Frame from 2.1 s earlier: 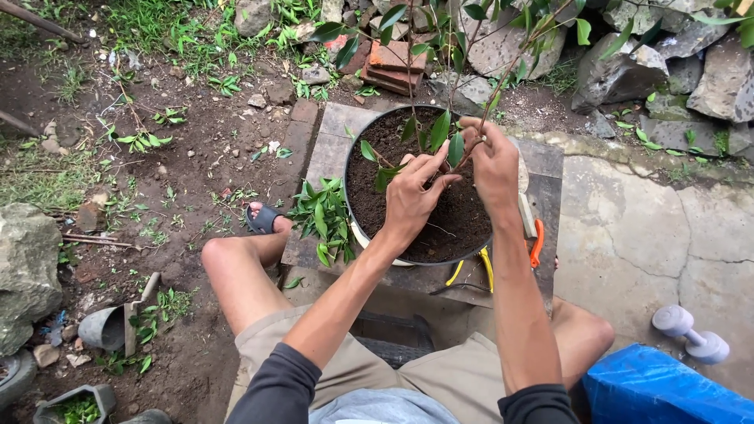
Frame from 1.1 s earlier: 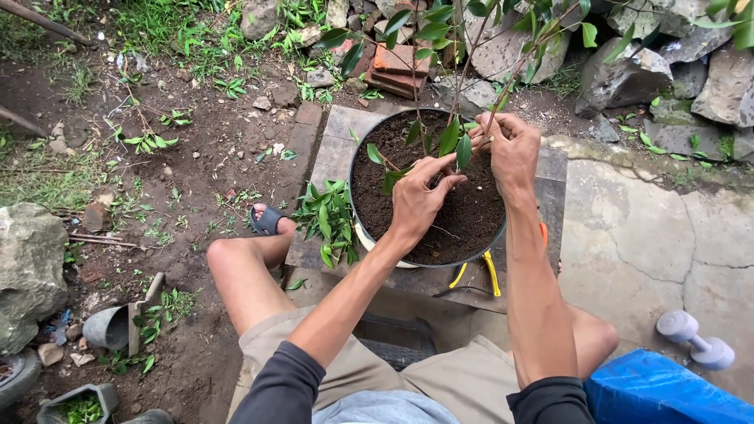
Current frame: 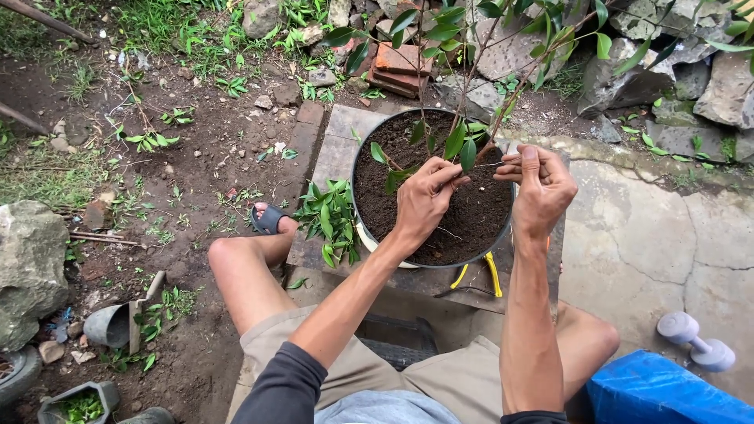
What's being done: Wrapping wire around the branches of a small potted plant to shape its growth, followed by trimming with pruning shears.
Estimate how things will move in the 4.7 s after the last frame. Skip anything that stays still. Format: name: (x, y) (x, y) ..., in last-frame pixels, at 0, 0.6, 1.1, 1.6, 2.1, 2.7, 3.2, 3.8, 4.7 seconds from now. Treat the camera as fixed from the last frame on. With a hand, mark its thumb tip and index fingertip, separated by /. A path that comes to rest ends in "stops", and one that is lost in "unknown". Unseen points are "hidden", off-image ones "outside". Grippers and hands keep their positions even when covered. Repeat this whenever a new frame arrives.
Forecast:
thin metal wire: (491, 165) (490, 170) (485, 177) (471, 179) (463, 176) (471, 174) (476, 160) (472, 156) (439, 141)
right hand: (531, 148)/(519, 148) (536, 161)/(522, 162) (526, 173)/(511, 176) (492, 178)/(480, 182) (480, 172)/(471, 176) (503, 170)/(494, 164) (486, 158)/(487, 149) (488, 160)/(481, 153) (431, 124)/(429, 118)

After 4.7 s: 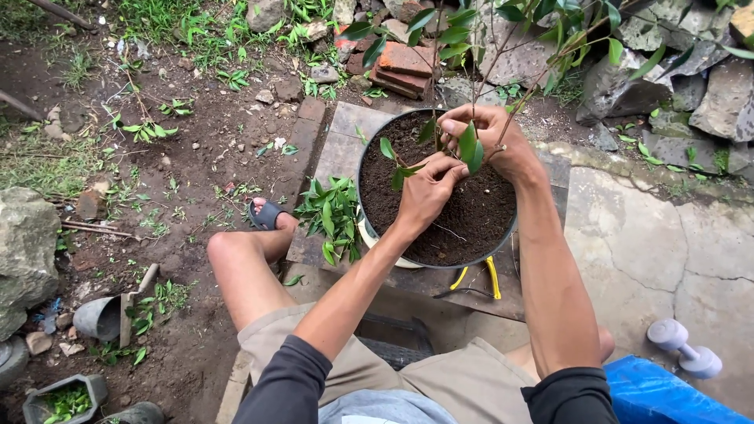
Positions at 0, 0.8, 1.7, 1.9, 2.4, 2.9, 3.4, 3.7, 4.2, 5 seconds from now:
thin metal wire: (448, 141) (488, 134) (501, 152) (503, 162) (500, 171) (498, 174) (492, 173) (482, 171) (473, 167) (503, 150)
right hand: (441, 123)/(439, 118) (489, 110)/(489, 107) (540, 143)/(539, 140) (545, 158)/(543, 157) (540, 174)/(541, 171) (529, 179)/(530, 179) (514, 181)/(511, 182) (496, 177)/(491, 174) (475, 171)/(474, 171) (535, 144)/(532, 135)

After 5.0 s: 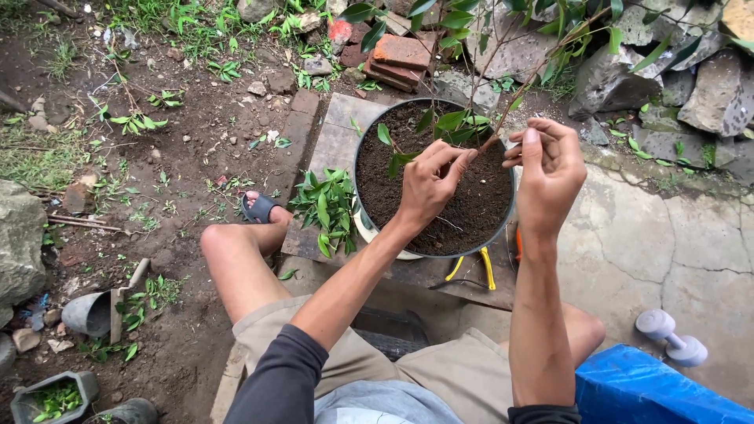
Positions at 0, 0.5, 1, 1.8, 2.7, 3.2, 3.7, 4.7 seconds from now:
thin metal wire: (500, 138) (465, 133) (454, 133) (474, 123) (476, 129) (502, 131) (505, 143) (484, 141)
left hand: (470, 155)/(471, 160) (471, 155)/(472, 161) (472, 155)/(474, 157) (477, 164)/(475, 157) (477, 161)/(473, 154) (476, 162)/(472, 156) (477, 162)/(475, 149) (480, 154)/(479, 146)
right hand: (531, 132)/(529, 123) (449, 130)/(441, 126) (432, 128)/(428, 128) (466, 97)/(468, 90) (488, 93)/(488, 87) (539, 121)/(541, 118) (542, 142)/(547, 144) (490, 145)/(492, 140)

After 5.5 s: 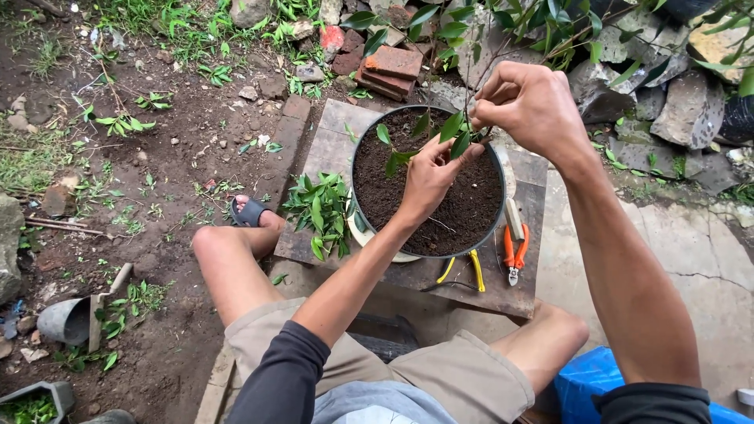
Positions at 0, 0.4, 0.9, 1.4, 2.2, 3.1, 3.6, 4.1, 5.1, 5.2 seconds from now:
thin metal wire: (474, 122) (473, 117) (489, 129) (480, 121) (499, 139) (495, 129) (484, 118) (485, 115) (492, 135) (491, 130)
left hand: (474, 153)/(475, 147) (477, 144)/(479, 130) (477, 149)/(476, 146) (473, 145)/(471, 150) (485, 157)/(486, 141) (492, 152)/(488, 141) (478, 148)/(485, 146) (482, 152)/(486, 145) (490, 149)/(482, 121) (491, 149)/(482, 120)
right hand: (476, 112)/(477, 106) (472, 104)/(473, 97) (498, 119)/(493, 113) (479, 98)/(477, 99) (533, 127)/(534, 128) (508, 120)/(510, 120) (480, 99)/(483, 91) (480, 95)/(485, 85) (511, 125)/(508, 117) (500, 117)/(494, 112)

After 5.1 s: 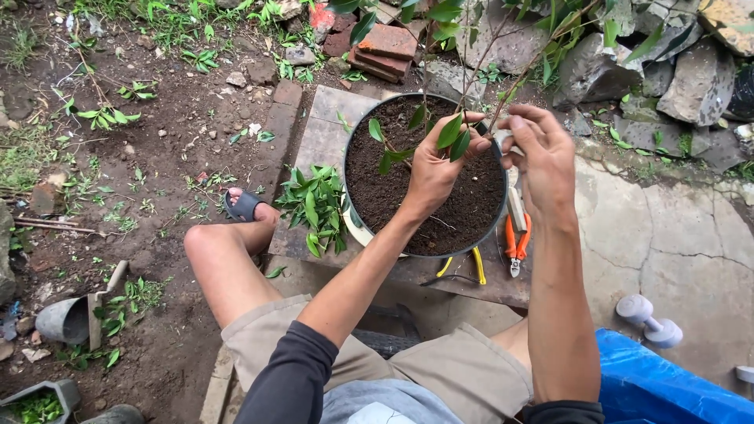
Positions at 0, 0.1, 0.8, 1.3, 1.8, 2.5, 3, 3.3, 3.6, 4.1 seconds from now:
thin metal wire: (495, 128) (493, 123) (485, 115) (490, 120) (493, 128) (509, 129) (500, 121) (499, 114) (491, 100) (492, 102)
left hand: (492, 145)/(484, 114) (494, 144)/(484, 113) (492, 143)/(483, 116) (494, 142)/(488, 118) (496, 142)/(495, 119) (495, 143)/(498, 121) (494, 142)/(493, 119) stops
right hand: (515, 117)/(511, 108) (503, 109)/(496, 103) (475, 91)/(472, 82) (489, 97)/(484, 92) (509, 117)/(504, 115) (535, 127)/(545, 129) (512, 115)/(518, 105) (501, 107)/(510, 96) (488, 93)/(487, 83) (487, 83)/(490, 81)

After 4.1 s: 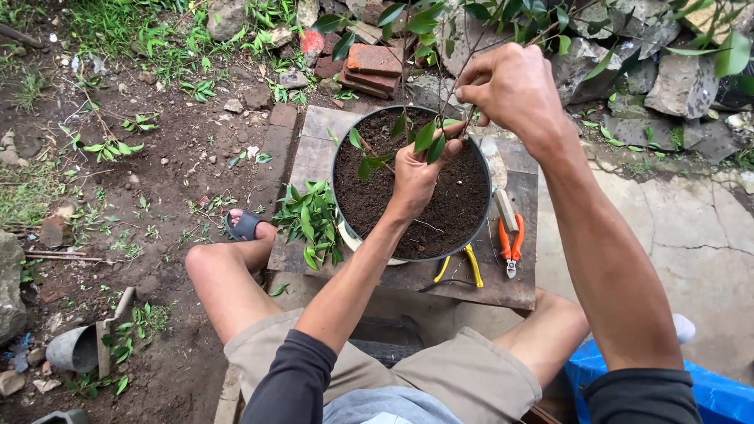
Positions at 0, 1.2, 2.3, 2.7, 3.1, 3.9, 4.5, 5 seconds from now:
thin metal wire: (462, 108) (457, 93) (459, 128) (478, 132) (488, 118) (470, 92) (466, 90) (498, 107)
left hand: (458, 146)/(460, 125) (462, 127)/(467, 104) (467, 139)/(467, 117) (473, 144)/(469, 124) (468, 143)/(468, 131) (468, 143)/(472, 134) (462, 140)/(473, 111) (461, 140)/(471, 105)
right hand: (455, 91)/(458, 89) (456, 84)/(455, 75) (466, 114)/(464, 107) (504, 122)/(502, 126) (497, 123)/(500, 126) (476, 77)/(470, 84) (474, 78)/(472, 79) (520, 111)/(508, 110)

